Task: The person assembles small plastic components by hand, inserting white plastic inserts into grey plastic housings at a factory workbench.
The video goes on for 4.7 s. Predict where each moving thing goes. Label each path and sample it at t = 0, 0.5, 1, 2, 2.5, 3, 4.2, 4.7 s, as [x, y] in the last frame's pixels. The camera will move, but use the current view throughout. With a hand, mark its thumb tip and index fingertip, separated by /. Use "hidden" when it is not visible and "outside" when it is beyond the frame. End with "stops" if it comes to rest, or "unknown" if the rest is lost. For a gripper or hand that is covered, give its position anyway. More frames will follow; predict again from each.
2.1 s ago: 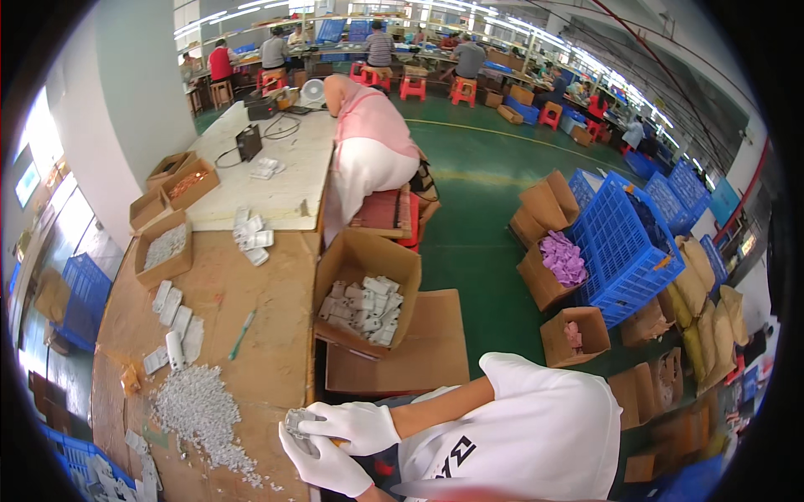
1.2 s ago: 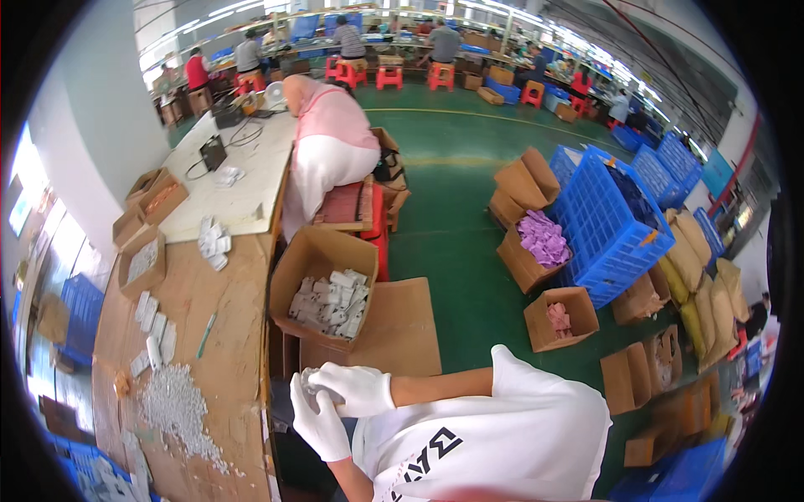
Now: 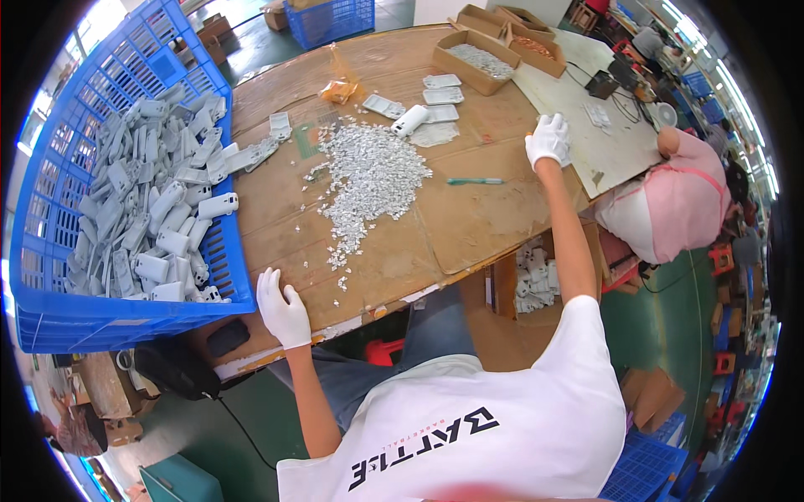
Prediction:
grey plastic housing: hidden hidden hidden hidden hidden hidden [278, 234] [347, 288]
left hand: [285, 286]/[277, 270] [224, 194]/[212, 189] [236, 189]/[230, 186] [242, 177]/[243, 178] [257, 179]/[251, 169] [287, 184]/[289, 173] [273, 218]/[268, 206] [331, 278]/[321, 262]
right hand: [532, 137]/[545, 123] [388, 219]/[391, 214] [386, 206]/[389, 205] [378, 205]/[386, 202] [377, 210]/[384, 207] [419, 234]/[417, 230] [396, 233]/[392, 226] [356, 275]/[347, 270]

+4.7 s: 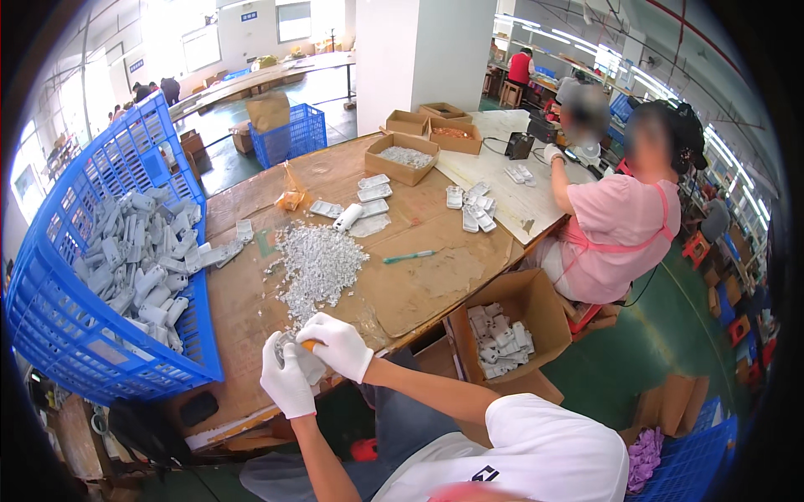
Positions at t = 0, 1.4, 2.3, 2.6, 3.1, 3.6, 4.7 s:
grey plastic housing: [303, 355] [316, 367] [316, 352] [315, 352] [324, 348] [320, 345] [317, 356]
left hand: [288, 346]/[279, 334] [307, 364]/[304, 349] [316, 356]/[301, 329] [314, 357]/[299, 332] [323, 357]/[304, 331] [321, 356]/[302, 330] [316, 367]/[298, 342]
right hand: [310, 344]/[301, 338] [323, 356]/[318, 346] [329, 371]/[318, 343] [329, 373]/[318, 345] [333, 370]/[322, 343] [335, 369]/[319, 344] [329, 377]/[312, 355]

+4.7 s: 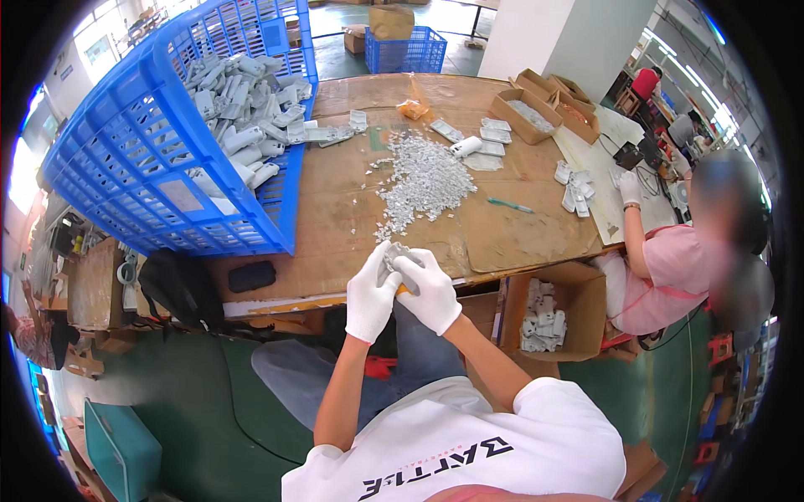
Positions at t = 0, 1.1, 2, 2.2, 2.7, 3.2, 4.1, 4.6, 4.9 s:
grey plastic housing: hidden hidden [352, 205] [352, 198] [406, 219] [411, 227] [410, 235] stops
left hand: [396, 274]/[387, 244] [306, 151]/[306, 154] [353, 199]/[327, 197] [350, 197]/[335, 177] [398, 220]/[389, 212] [409, 236]/[400, 213] [403, 234]/[404, 226] [399, 232]/[398, 217] [402, 244]/[397, 217]
right hand: [401, 287]/[398, 260] [449, 232]/[444, 218] [459, 240]/[458, 235] [453, 232]/[450, 226] [424, 236]/[423, 223] [415, 224]/[414, 203] [418, 239]/[415, 218] [408, 268]/[411, 232] [412, 267]/[408, 235]

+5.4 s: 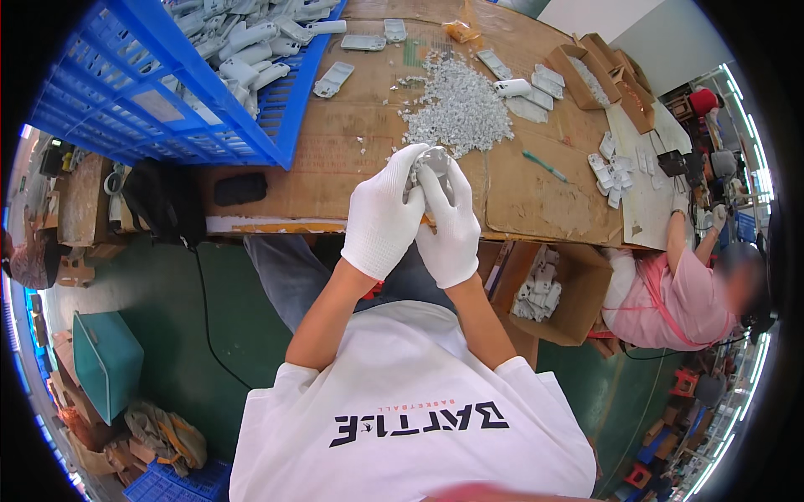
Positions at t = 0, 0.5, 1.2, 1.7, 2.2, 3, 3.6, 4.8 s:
grey plastic housing: [431, 174] [432, 171] [573, 171] [591, 166] hidden hidden hidden hidden
grey plastic housing: [333, 79] [333, 79] [333, 79] [350, 90] [344, 135] [343, 146] [358, 139] [415, 187]
left hand: [419, 185]/[421, 146] [418, 182]/[422, 151] [352, 116]/[347, 93] [349, 98]/[339, 91] [336, 126]/[343, 118] [346, 142]/[317, 142] [346, 142]/[344, 122] [410, 185]/[413, 166]
right hand: [421, 209]/[421, 168] [418, 206]/[425, 166] [561, 185]/[574, 180] [586, 182]/[596, 166] [545, 162]/[546, 148] [455, 172]/[451, 159] [466, 174]/[461, 166] [427, 183]/[427, 171]

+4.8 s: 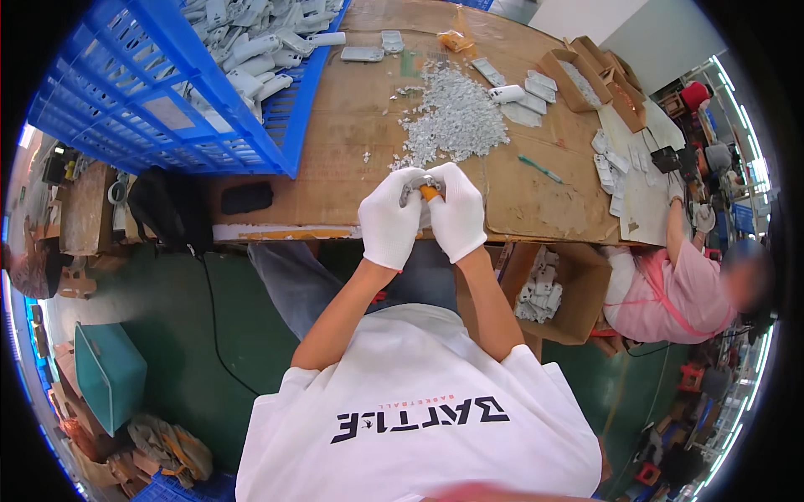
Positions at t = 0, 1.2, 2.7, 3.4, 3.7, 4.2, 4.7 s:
grey plastic housing: [421, 190] [421, 185] [596, 156] hidden hidden hidden hidden
grey plastic housing: [362, 54] [362, 54] [368, 50] [347, 121] [356, 156] [415, 194] [426, 192]
left hand: [415, 189]/[417, 171] [422, 199]/[415, 163] [379, 63]/[373, 50] [351, 136]/[339, 127] [348, 164]/[340, 145] [407, 199]/[395, 157] [426, 197]/[419, 166]
right hand: [431, 187]/[431, 175] [421, 215]/[426, 183] [585, 170]/[595, 161] [483, 163]/[482, 154] [485, 165]/[488, 160] [493, 166]/[494, 160] [433, 193]/[432, 182]

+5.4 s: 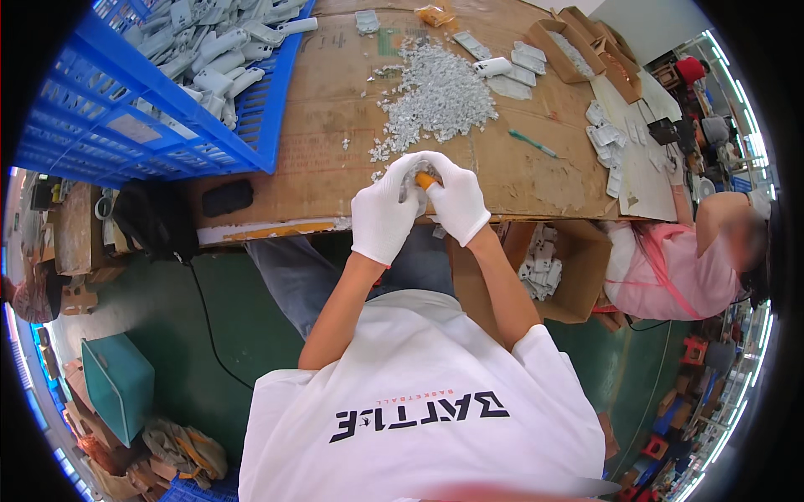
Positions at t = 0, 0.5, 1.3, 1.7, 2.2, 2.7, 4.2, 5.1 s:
grey plastic housing: [417, 183] [411, 183] [401, 181] [401, 190] [406, 184] [405, 175] hidden hidden
grey plastic housing: hidden hidden hidden hidden hidden hidden [242, 89] [313, 143]
left hand: [412, 188]/[417, 154] [410, 185]/[415, 162] [393, 196]/[399, 155] [394, 202]/[394, 159] [394, 201]/[399, 157] [405, 193]/[405, 151] [274, 100]/[254, 83] [293, 84]/[271, 77]
right hand: [422, 178]/[418, 160] [417, 186]/[416, 172] [398, 215]/[408, 176] [399, 227]/[397, 189] [398, 222]/[399, 183] [403, 201]/[409, 173] [550, 151]/[556, 135] [466, 155]/[463, 154]

